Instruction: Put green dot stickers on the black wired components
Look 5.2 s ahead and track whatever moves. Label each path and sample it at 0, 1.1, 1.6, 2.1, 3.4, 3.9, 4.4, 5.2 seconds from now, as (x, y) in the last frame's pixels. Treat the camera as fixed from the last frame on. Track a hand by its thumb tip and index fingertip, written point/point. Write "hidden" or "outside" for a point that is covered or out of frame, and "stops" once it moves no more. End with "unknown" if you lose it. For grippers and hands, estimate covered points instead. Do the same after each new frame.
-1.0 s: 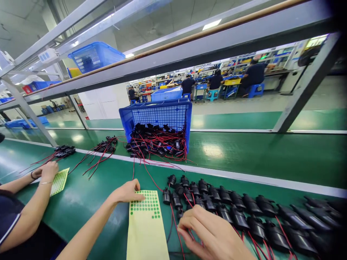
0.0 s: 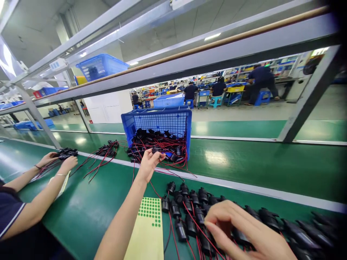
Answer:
black wired component: (156, 152) (188, 246) (190, 259) (190, 255) (184, 250) (183, 249) (184, 246) (184, 242)
green dot sticker: hidden hidden hidden (190, 258) hidden hidden hidden (185, 242)
left hand: (161, 152)/(160, 149) outside/(194, 241) outside/(199, 252) outside/(195, 248) outside/(192, 242) outside/(191, 241) (183, 256)/(189, 240) (178, 247)/(186, 232)

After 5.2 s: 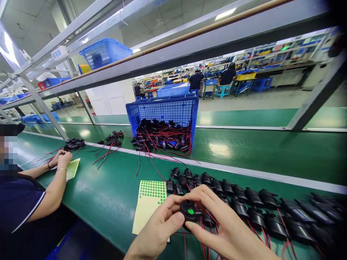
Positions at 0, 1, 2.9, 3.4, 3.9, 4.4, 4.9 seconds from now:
yellow sheet of green dot stickers: (150, 207) (150, 207) (150, 207) (150, 207) (150, 207) (150, 207) (157, 211)
black wired component: (190, 212) (182, 204) hidden hidden hidden hidden hidden
left hand: (185, 214)/(191, 204) (174, 195)/(188, 197) unknown
right hand: (194, 214)/(186, 204) (197, 194)/(191, 185) unknown

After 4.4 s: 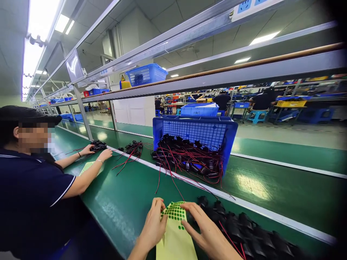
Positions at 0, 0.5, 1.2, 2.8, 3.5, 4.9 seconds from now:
yellow sheet of green dot stickers: (175, 235) (191, 244) (201, 239) (178, 240) stops
black wired component: hidden hidden hidden (177, 146) (235, 250) outside
left hand: (163, 218)/(167, 211) (177, 220)/(173, 222) (184, 220)/(182, 230) (186, 143)/(180, 142) outside/(238, 241) outside
right hand: (183, 219)/(179, 210) (194, 210)/(192, 207) (192, 226)/(187, 233) unknown

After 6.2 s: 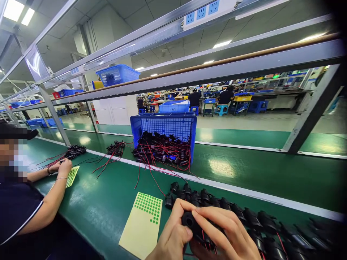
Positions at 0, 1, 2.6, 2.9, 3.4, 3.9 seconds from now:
black wired component: (191, 222) (191, 221) (182, 212) (191, 217) (222, 208) hidden
left hand: (192, 232)/(198, 219) (188, 231)/(195, 216) (171, 200)/(192, 215) (180, 204)/(199, 214) unknown
right hand: (199, 224)/(190, 216) (196, 220)/(189, 210) (196, 229)/(183, 194) (196, 232)/(183, 196) (219, 206)/(214, 191) unknown

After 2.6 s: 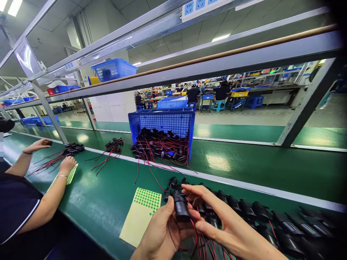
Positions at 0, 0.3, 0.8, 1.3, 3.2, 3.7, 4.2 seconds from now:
black wired component: (181, 205) (189, 209) (219, 200) hidden hidden hidden hidden
black wired component: hidden hidden hidden hidden hidden (163, 142) (186, 206)
left hand: (170, 194)/(191, 208) (179, 198)/(197, 207) unknown
right hand: (194, 220)/(182, 188) (195, 224)/(182, 190) (216, 198)/(211, 184) unknown

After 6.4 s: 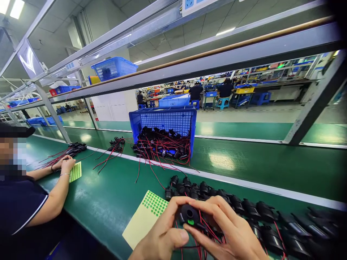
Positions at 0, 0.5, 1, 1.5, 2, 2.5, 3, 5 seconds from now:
yellow sheet of green dot stickers: (146, 221) (146, 221) (146, 221) (146, 221) (146, 221) (146, 221) (146, 221) (152, 226)
black wired component: (189, 217) (189, 220) (193, 225) (192, 223) (190, 218) (190, 210) (190, 208) hidden
green dot sticker: (190, 222) (192, 226) (193, 231) (190, 218) (188, 206) (186, 196) hidden hidden
left hand: (190, 235)/(195, 203) (188, 231)/(198, 214) (191, 236)/(205, 213) (192, 233)/(204, 218) (190, 220)/(198, 207) (188, 214)/(196, 208) (188, 211)/(191, 205) (153, 200)/(150, 197)
right hand: (191, 221)/(187, 203) (194, 224)/(188, 211) (197, 225)/(191, 212) (197, 221)/(187, 212) (192, 217)/(187, 208) (194, 201)/(188, 210) (195, 203)/(186, 205) (231, 194)/(261, 213)

